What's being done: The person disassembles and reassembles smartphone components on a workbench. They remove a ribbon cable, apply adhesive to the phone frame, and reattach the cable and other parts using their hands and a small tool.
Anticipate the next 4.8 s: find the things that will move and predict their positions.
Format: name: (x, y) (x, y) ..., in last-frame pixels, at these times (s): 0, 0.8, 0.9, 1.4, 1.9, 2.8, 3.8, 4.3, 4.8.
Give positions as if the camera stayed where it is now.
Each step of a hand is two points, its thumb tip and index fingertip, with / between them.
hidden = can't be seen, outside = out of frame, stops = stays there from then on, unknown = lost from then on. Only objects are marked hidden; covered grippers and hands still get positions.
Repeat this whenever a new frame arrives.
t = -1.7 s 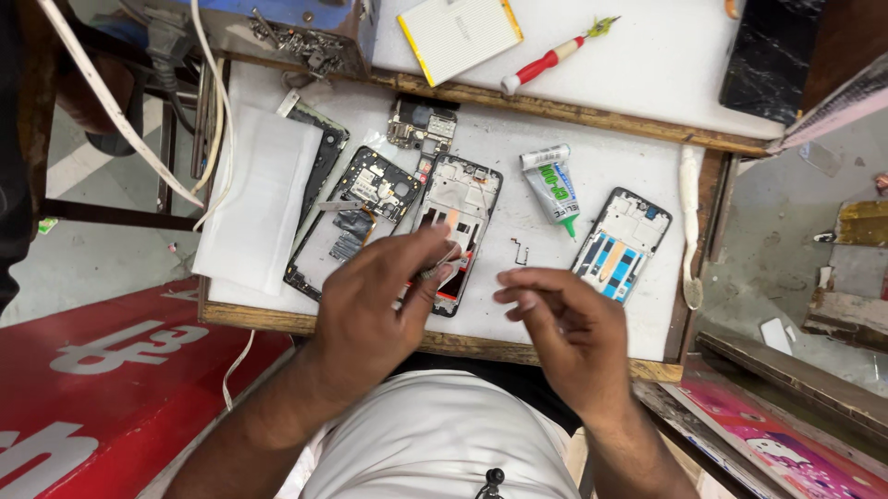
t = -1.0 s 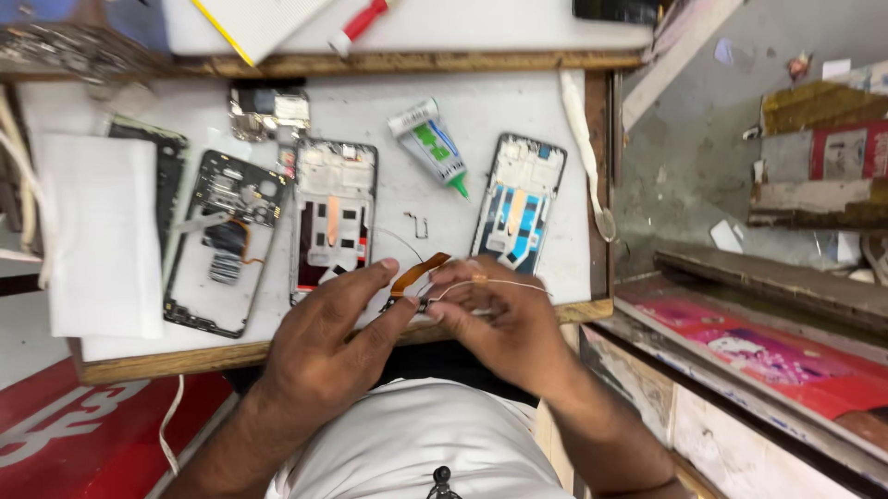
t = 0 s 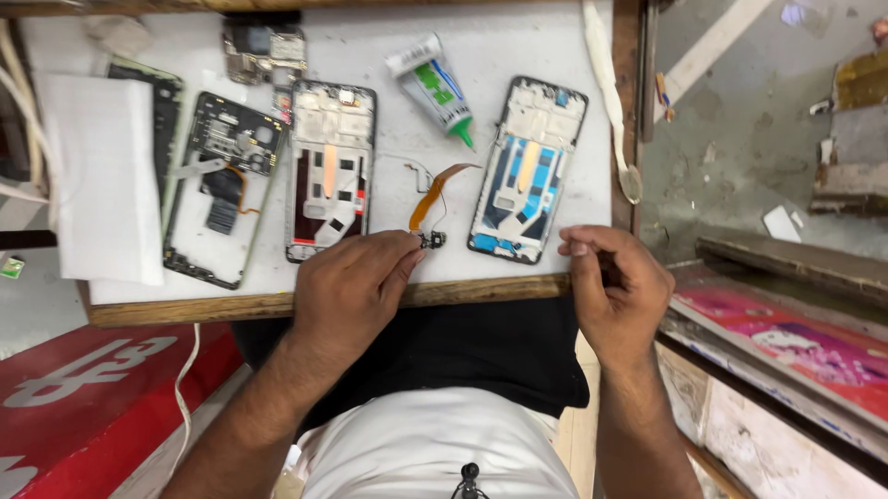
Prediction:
orange ribbon cable with small board: (429, 202) (408, 202) stops
thin metal blade: (198, 168) (198, 168) (198, 168) (198, 168) (198, 168) (327, 282) (505, 257) stops
left hand: (421, 256)/(412, 240) (302, 282)/(283, 251) (308, 278)/(291, 247) (255, 267)/(234, 243) (158, 223)/(133, 198) (300, 290)/(308, 269) (496, 277)/(497, 265) (501, 274)/(496, 271) (507, 273)/(496, 279)
right hand: (582, 242)/(576, 231) (569, 238)/(572, 225) (558, 242)/(562, 224) (528, 263)/(526, 240) (555, 244)/(554, 237) (553, 241)/(545, 224) (528, 246)/(526, 228) stops

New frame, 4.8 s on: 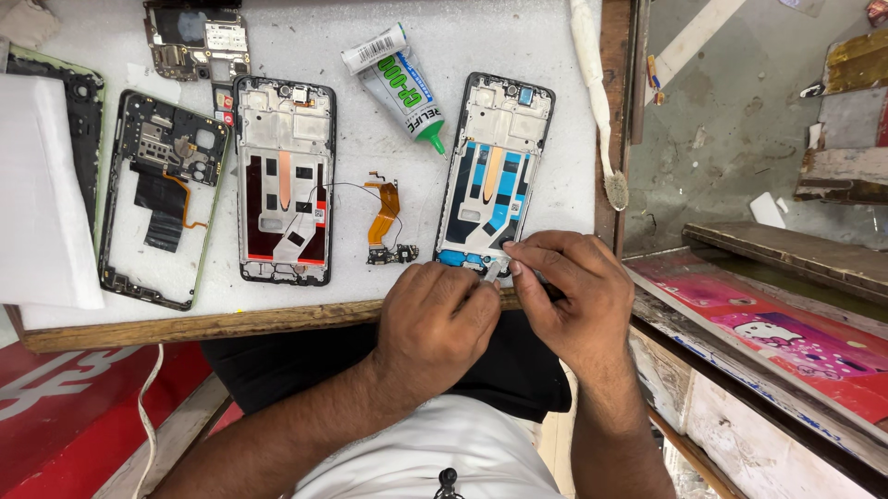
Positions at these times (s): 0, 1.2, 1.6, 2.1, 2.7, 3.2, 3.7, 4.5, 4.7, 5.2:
thin metal blade: (491, 273) (485, 270) (486, 271) (485, 272) (488, 290) (485, 290) (482, 290) (484, 286) (485, 287) (455, 295)
left hand: (496, 291)/(484, 298) (491, 278)/(480, 292) (493, 286)/(480, 297) (492, 283)/(476, 297) (480, 306)/(475, 295) (479, 301)/(470, 293) (479, 302)/(467, 294) (476, 300)/(469, 294) (481, 301)/(472, 293) (454, 312)/(441, 304)
right hand: (515, 262)/(512, 247) (506, 271)/(498, 251) (506, 271)/(505, 240) (509, 272)/(496, 248) (519, 275)/(500, 256) (518, 260)/(495, 246) (520, 272)/(502, 256) (511, 256)/(494, 244) (530, 253)/(510, 245) (560, 246)/(559, 239)

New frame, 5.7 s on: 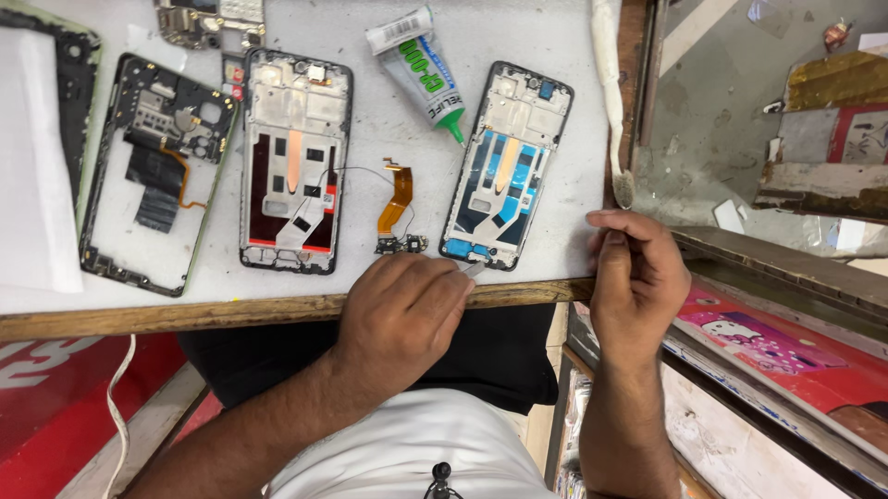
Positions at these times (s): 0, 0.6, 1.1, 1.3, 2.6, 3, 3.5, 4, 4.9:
phone frame with blue film: (506, 165) (506, 165) (506, 165) (506, 165) (528, 175) (537, 173) (547, 173) stops
left hand: (466, 288)/(461, 281) (458, 286)/(460, 276) (456, 278)/(454, 258) (468, 271)/(462, 254) (485, 297)/(484, 269) (486, 289)/(485, 266) (486, 292)/(484, 270) (482, 290)/(480, 273) (479, 287)/(482, 269)
right hand: (613, 231)/(605, 221) (617, 248)/(607, 235) (585, 265)/(567, 230) (536, 274)/(531, 238) (524, 294)/(538, 270) (517, 297)/(534, 274) stops

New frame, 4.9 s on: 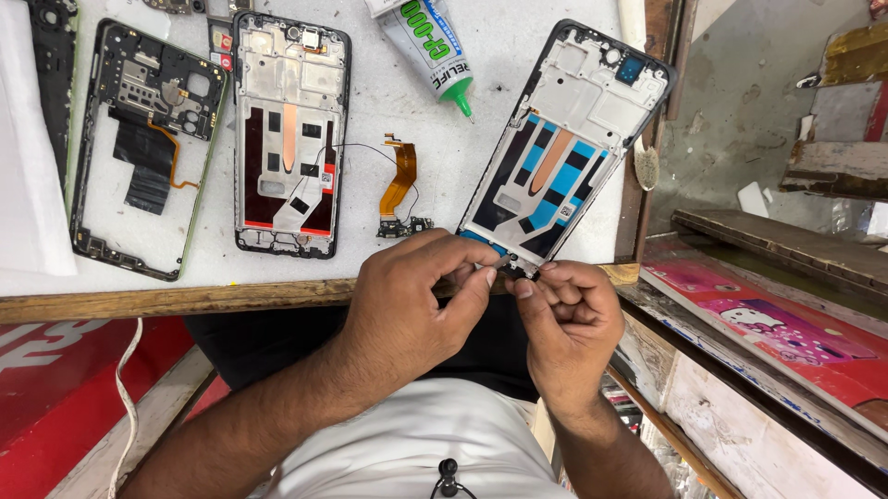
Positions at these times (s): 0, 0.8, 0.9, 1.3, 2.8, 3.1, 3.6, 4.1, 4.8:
phone frame with blue film: (561, 150) (566, 148) (566, 146) (565, 145) (563, 150) (561, 150) (552, 155) (547, 157) (589, 184)
left hand: (486, 277)/(490, 257) (484, 275)/(490, 258) (484, 275)/(490, 258) (488, 274)/(491, 257) (490, 285)/(491, 259) (491, 285)/(495, 258) (501, 290)/(502, 254) (490, 275)/(496, 248) (527, 222)/(560, 176)
right hand: (527, 285)/(545, 269) (530, 283)/(547, 267) (529, 284)/(547, 267) (528, 281)/(546, 265) (531, 288)/(558, 261) (531, 288)/(558, 257) (530, 290)/(562, 253) (537, 286)/(562, 254) (630, 249)/(654, 231)

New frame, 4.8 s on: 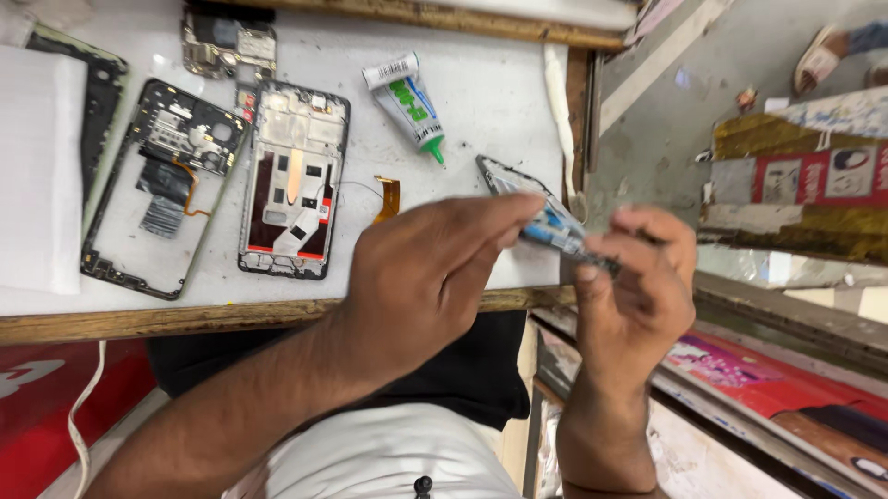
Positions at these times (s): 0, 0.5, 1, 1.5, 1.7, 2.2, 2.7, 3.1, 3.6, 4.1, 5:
phone frame with blue film: (544, 215) (574, 180) (578, 163) (550, 182) (550, 186) (494, 205) (531, 227) (565, 232) (589, 188) (589, 189) (532, 210)
thin metal blade: hidden (538, 189) (590, 173) hidden hidden hidden (440, 225) (287, 179) (51, 107) stops
red and white screwdriver: hidden hidden hidden hidden hidden outside outside outside outside (557, 215) (441, 207)
left hand: (502, 234)/(525, 196) (526, 212)/(527, 188) (571, 193)/(571, 166) (539, 209)/(546, 192) (499, 208)/(512, 198) (473, 230)/(490, 214) (426, 232)/(428, 214) (35, 101)/(7, 93) outside (515, 250)/(538, 187) (415, 218)/(431, 189)
right hand: (578, 261)/(594, 248) (642, 168)/(626, 151) (624, 187)/(612, 166) (574, 240)/(576, 200) (509, 262)/(529, 212) (501, 286)/(496, 223) (522, 290)/(535, 221) (596, 305)/(608, 219) (674, 212)/(650, 133) (657, 227)/(627, 162) (463, 250)/(532, 186)

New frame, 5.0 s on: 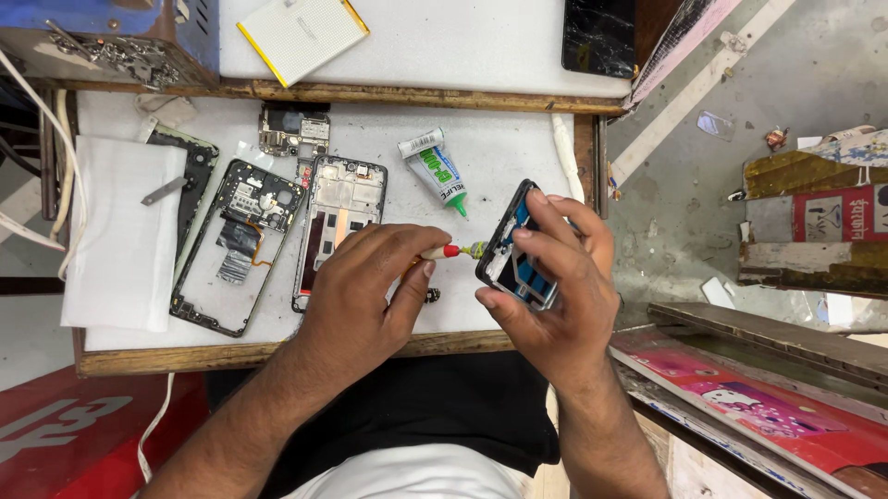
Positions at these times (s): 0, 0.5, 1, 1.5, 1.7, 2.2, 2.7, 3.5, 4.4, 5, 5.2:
phone frame with blue film: (524, 252) (526, 250) (524, 249) (532, 253) (537, 251) (545, 255) (549, 257) (548, 257) (541, 257) (540, 256) (517, 259)
red and white screwdriver: (444, 252) (440, 248) (423, 246) (385, 313) (394, 321) (410, 304) (406, 297) (395, 280) (393, 276) (369, 287) (324, 292)
left hand: (428, 262)/(441, 238) (426, 257)/(436, 236) (412, 261)/(421, 235) (405, 325)/(403, 295) (426, 323)/(418, 294) (439, 312)/(435, 283) (435, 309)/(430, 282) (426, 293)/(423, 267) (424, 286)/(421, 260) (403, 295)/(401, 274) (359, 297)/(358, 276)
right hand: (469, 287)/(522, 232) (474, 288)/(525, 245) (473, 284)/(514, 250) (472, 274)/(525, 253) (475, 277)/(520, 254) (476, 279)/(514, 255) (477, 277)/(515, 253) (475, 279)/(512, 257) (474, 279)/(505, 260) stops

